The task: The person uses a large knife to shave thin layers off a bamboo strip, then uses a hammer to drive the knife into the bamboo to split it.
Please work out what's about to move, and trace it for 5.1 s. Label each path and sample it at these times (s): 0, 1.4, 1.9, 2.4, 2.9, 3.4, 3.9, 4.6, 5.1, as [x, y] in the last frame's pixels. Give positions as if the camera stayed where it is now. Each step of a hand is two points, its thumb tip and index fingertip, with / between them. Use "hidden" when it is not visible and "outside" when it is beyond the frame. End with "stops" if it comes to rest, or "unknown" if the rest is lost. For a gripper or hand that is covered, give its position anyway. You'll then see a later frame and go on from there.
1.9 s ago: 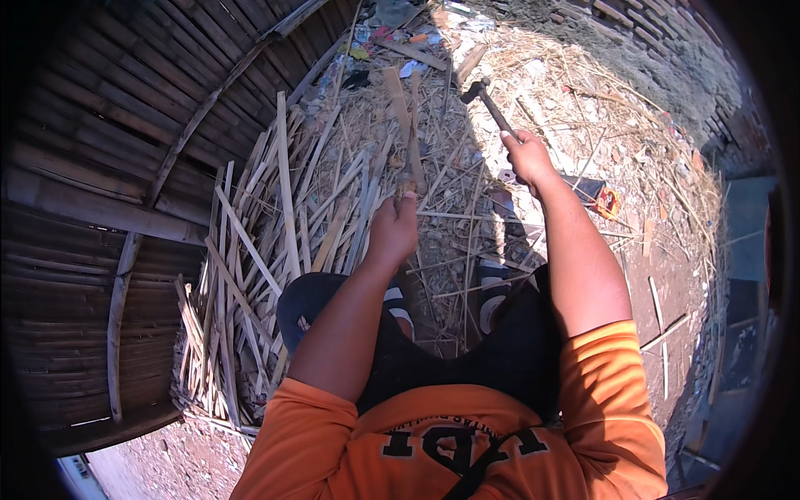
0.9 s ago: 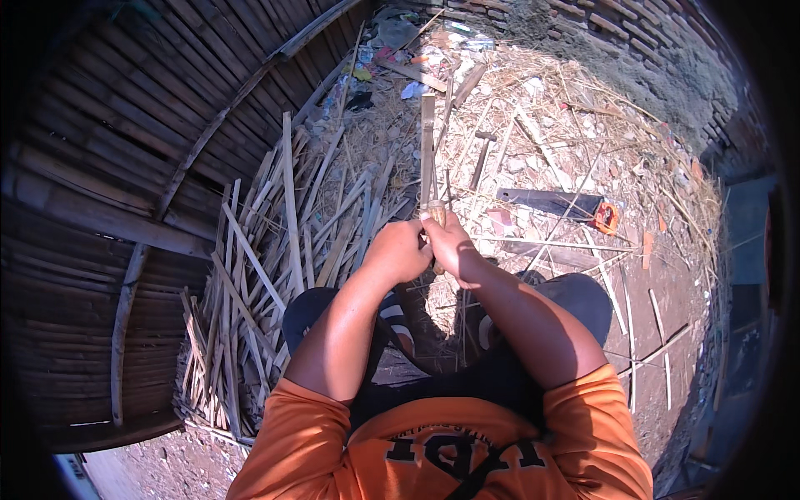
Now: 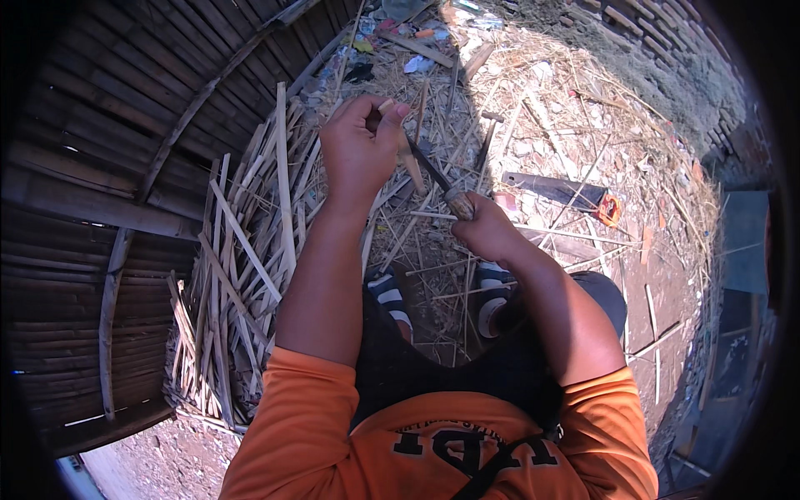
large knife: [434, 172] [428, 176] [423, 168] [432, 192] [424, 181] [422, 172] [435, 193] [439, 199] [430, 182]
bamboo strip: [409, 156] [396, 155] [395, 156] [394, 156] [374, 143] [371, 146] [374, 147] [377, 153] [376, 145]
left hand: [405, 108]/[389, 111] [384, 105]/[369, 114] [384, 104]/[371, 113] [378, 105]/[366, 113] [347, 93]/[339, 101] [339, 101]/[332, 110] [339, 104]/[334, 112] [338, 107]/[331, 113] [337, 100]/[330, 105]

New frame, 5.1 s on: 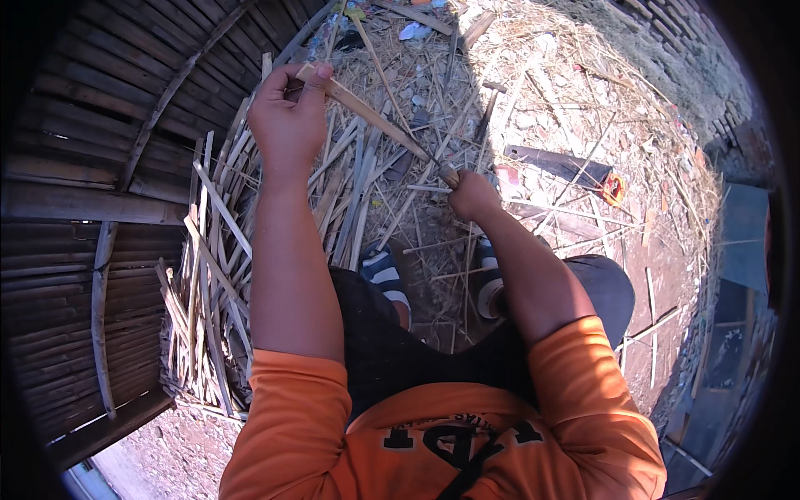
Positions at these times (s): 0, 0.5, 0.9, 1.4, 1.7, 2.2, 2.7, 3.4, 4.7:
large knife: [429, 155] [430, 163] [409, 140] [430, 165] [424, 160] [429, 157] [413, 164] [422, 188] [430, 93]
bamboo strip: [371, 115] [369, 122] [366, 118] [360, 119] [358, 118] [345, 117] [338, 126] [352, 128] [281, 100]
left hand: [327, 66]/[318, 72] [316, 76]/[311, 82] [322, 72]/[315, 77] [309, 74]/[300, 81] [307, 74]/[298, 82] [281, 72]/[275, 81] [251, 60]/[279, 62] [265, 61]/[291, 90] [74, 191]/[102, 193]
right hand: [452, 192]/[459, 180] [453, 206]/[459, 200] [436, 185]/[444, 173] [443, 216]/[449, 216] [445, 204]/[451, 199] [446, 204]/[453, 199] [438, 208]/[442, 203] [436, 237]/[440, 230] [482, 157]/[484, 141]

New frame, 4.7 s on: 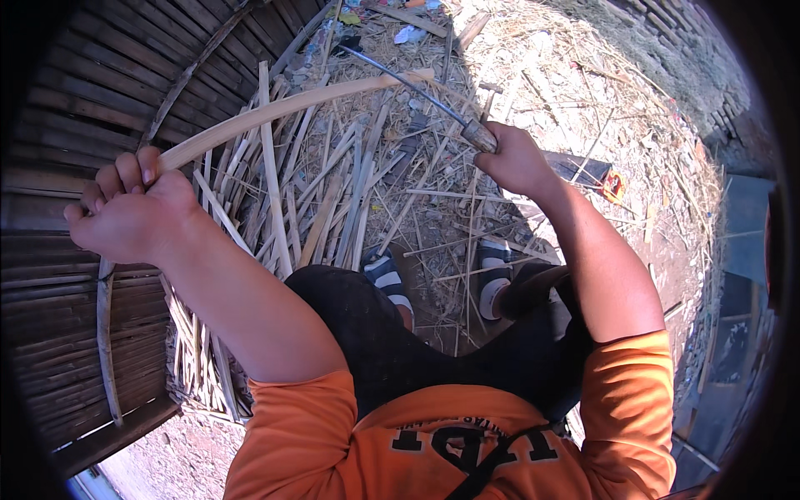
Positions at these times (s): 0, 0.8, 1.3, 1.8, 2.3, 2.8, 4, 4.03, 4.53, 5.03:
large knife: [425, 96] [542, 118] [454, 150] [449, 176] [426, 201] [456, 135] [513, 104] [515, 98] [472, 81] [418, 210]
bamboo strip: [275, 109] [276, 132] [323, 160] [244, 203] [279, 194] [285, 170] [226, 197] [236, 197] [339, 154] [332, 155]
left hand: [77, 203]/[104, 204] [79, 180]/[114, 185] [187, 54]/[215, 99] [71, 172]/[100, 197] [158, 98]/[182, 136] [183, 88]/[208, 127] [39, 314]/[63, 336] [41, 296]/[64, 318] [252, 87]/[275, 115] [243, 89]/[265, 115]
right hand: [479, 159]/[481, 143] [536, 163]/[546, 163] [481, 197]/[484, 191] [501, 201]/[501, 195] [467, 203]/[460, 198] [483, 168]/[491, 162] [497, 109]/[497, 110] [500, 100]/[498, 101] [478, 141]/[489, 144] [423, 245]/[438, 238]

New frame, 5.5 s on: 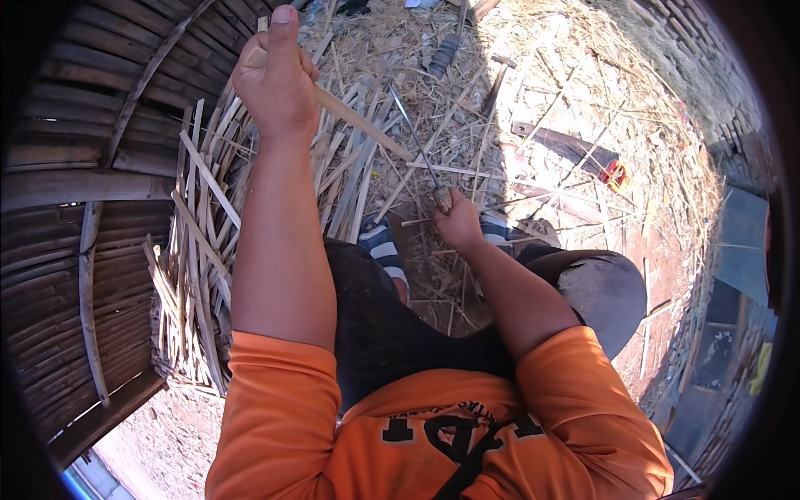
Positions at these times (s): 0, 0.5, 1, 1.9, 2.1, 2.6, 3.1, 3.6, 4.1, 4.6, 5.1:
large knife: [420, 147] [419, 121] [424, 168] [424, 170] [425, 157] [435, 183] [434, 177] [427, 184] [422, 168] [427, 189] [427, 124]
bamboo strip: [348, 115] [353, 113] [366, 108] [372, 108] [369, 107] [365, 109] [359, 108] [354, 110] [355, 108] [348, 114] [341, 116]
left hand: [276, 18]/[279, 64] [323, 27]/[298, 60] [336, 14]/[321, 59] [330, 2]/[339, 46] [319, 3]/[330, 46] outside/[320, 43] outside/[309, 41] outside/[305, 39] outside/[298, 36] [272, 3]/[290, 45] [254, 13]/[274, 50]
right hand: [431, 207]/[443, 199] [430, 199]/[436, 187] [434, 224]/[435, 220] [435, 224]/[435, 219] [432, 210]/[435, 204] [443, 234]/[450, 233] [449, 218]/[456, 220] [437, 219]/[447, 208] [433, 209]/[434, 211] [440, 231]/[450, 222] [431, 197]/[438, 192]

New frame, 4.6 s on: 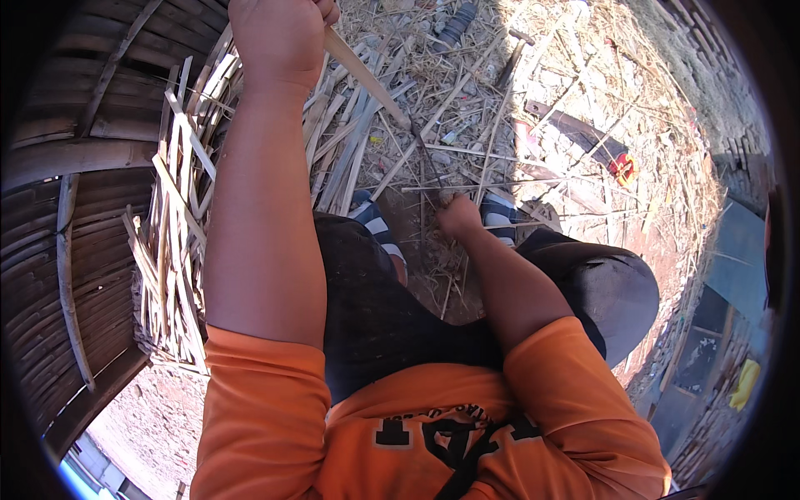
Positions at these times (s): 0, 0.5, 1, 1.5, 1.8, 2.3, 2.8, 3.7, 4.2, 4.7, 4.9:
large knife: [429, 160] [435, 91] [443, 87] [435, 146] [415, 116] [406, 106] [429, 154] [421, 114] [425, 131] [433, 98] [400, 94]
bamboo strip: [356, 67] [347, 71] [347, 68] [348, 69] [337, 74] [339, 73] [335, 69] [324, 68] [283, 53] [270, 55] [246, 62]
left hand: outside outside outside outside outside/[237, 4] outside outside/[236, 4] outside/[199, 17] unknown
right hand: [441, 206]/[452, 197] [435, 170]/[443, 164] [435, 155]/[436, 154] [437, 195]/[441, 194] [425, 181]/[433, 169] [416, 173]/[424, 164] [432, 198]/[430, 202] [425, 178]/[432, 175] [432, 186]/[446, 177] [425, 162]/[428, 154] [430, 160]/[439, 143]

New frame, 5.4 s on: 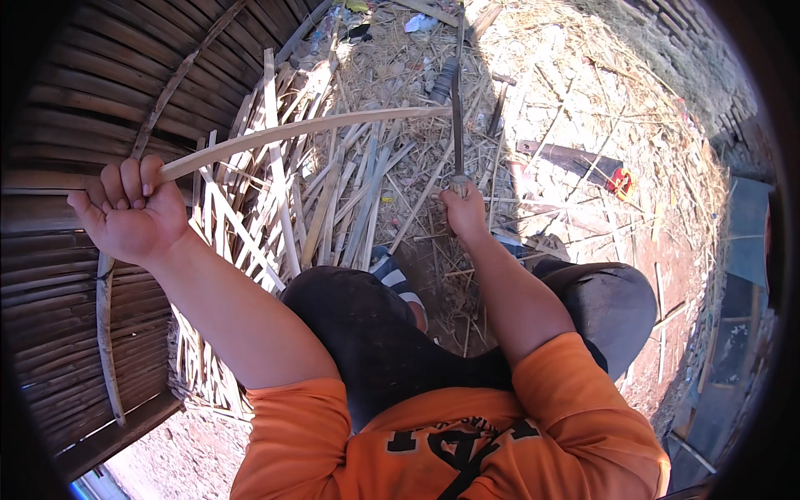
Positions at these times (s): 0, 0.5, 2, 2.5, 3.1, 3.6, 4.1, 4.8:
large knife: [458, 131] [561, 44] [370, 134] [563, 22] [526, 44] [545, 54] [526, 57] [511, 70]
bamboo strip: [290, 129] [308, 132] [348, 175] [270, 204] [301, 182] stops
left hand: [73, 195]/[105, 214] [112, 250]/[128, 245] [283, 303]/[277, 319] [248, 331]/[248, 342] [272, 249]/[261, 260] [328, 254]/[303, 234] [277, 268]/[265, 246] [321, 284]/[305, 272]
right hand: [441, 192]/[446, 187] [476, 65]/[487, 69] [484, 155]/[481, 137] [558, 94]/[566, 91] [561, 135]/[570, 127] [564, 145]/[576, 139] [536, 140]/[548, 130] [528, 152]/[539, 145]

